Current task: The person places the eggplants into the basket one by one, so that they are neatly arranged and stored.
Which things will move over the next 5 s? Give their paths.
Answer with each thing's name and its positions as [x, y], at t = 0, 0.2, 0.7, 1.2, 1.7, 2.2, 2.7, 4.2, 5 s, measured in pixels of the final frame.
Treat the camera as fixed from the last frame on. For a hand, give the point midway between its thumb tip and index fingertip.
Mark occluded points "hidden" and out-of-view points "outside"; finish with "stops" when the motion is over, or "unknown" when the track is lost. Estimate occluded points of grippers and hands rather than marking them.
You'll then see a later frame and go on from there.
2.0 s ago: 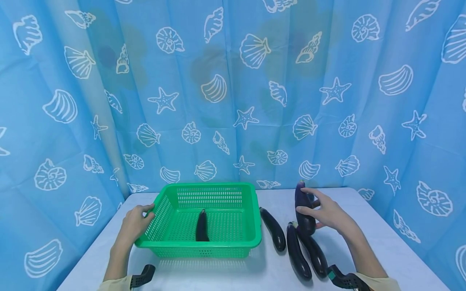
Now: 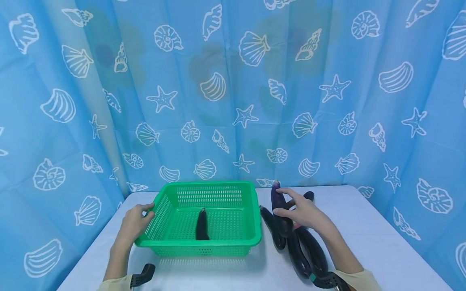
dark purple eggplant: [281, 210] [278, 210] [271, 208] [262, 207] [255, 207] [246, 209] [239, 210] [220, 222] [215, 226]
right hand: [278, 198] [275, 198] [268, 196] [260, 194] [253, 194] [244, 195] [237, 197] [219, 209] [215, 214]

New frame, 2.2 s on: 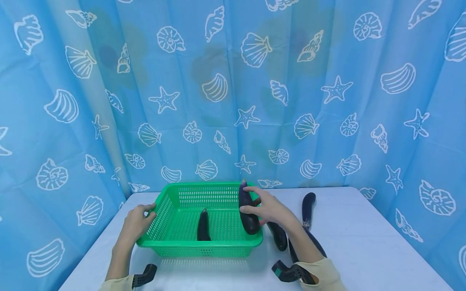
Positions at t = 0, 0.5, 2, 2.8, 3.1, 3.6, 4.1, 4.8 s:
dark purple eggplant: [248, 209] [240, 211] [222, 222] [217, 226] stops
right hand: [246, 195] [238, 198] [221, 210] [217, 215] [217, 215] [218, 215] [219, 216] [223, 211]

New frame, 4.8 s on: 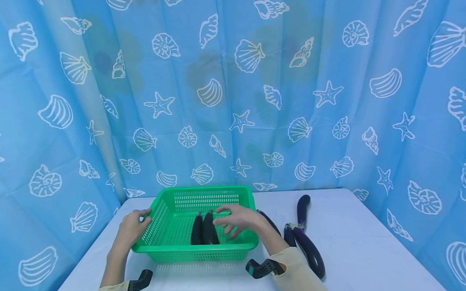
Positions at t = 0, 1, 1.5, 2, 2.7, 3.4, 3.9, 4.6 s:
right hand: [219, 214] [241, 204] [255, 203] [264, 207] [278, 212] [289, 214] [294, 216] [301, 226]

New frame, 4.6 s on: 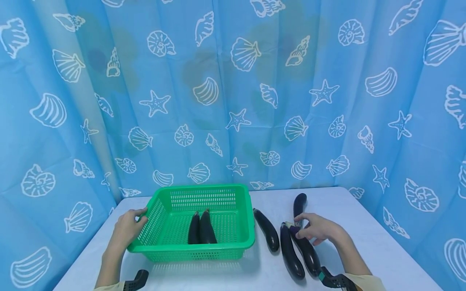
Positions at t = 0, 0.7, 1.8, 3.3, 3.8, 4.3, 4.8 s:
dark purple eggplant with green stem: [306, 247] [306, 247] [306, 247] [306, 243] [305, 239] [304, 236] [299, 235]
right hand: [297, 224] [297, 229] [296, 229] [297, 224] [297, 219] [294, 216] [290, 215]

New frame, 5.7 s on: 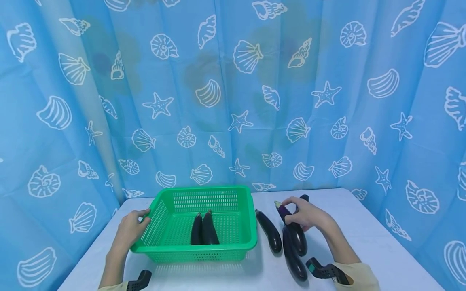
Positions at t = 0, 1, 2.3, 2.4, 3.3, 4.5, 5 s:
dark purple eggplant with green stem: [294, 228] [282, 221] [267, 217] [265, 216] [252, 214] [236, 217] [229, 221]
right hand: [286, 210] [274, 204] [261, 199] [259, 199] [249, 197] [233, 200] [227, 205]

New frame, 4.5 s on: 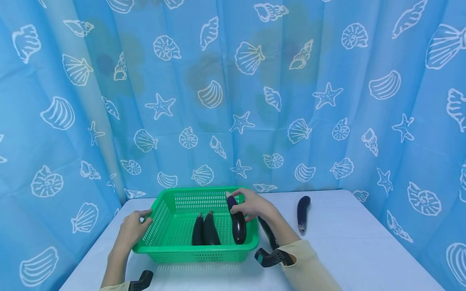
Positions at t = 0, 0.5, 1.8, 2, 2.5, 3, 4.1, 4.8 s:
dark purple eggplant with green stem: [237, 217] [230, 222] [224, 226] [224, 228] [224, 230] stops
right hand: [235, 200] [229, 205] [224, 212] [224, 212] [222, 217] [222, 219] [224, 214] [233, 207]

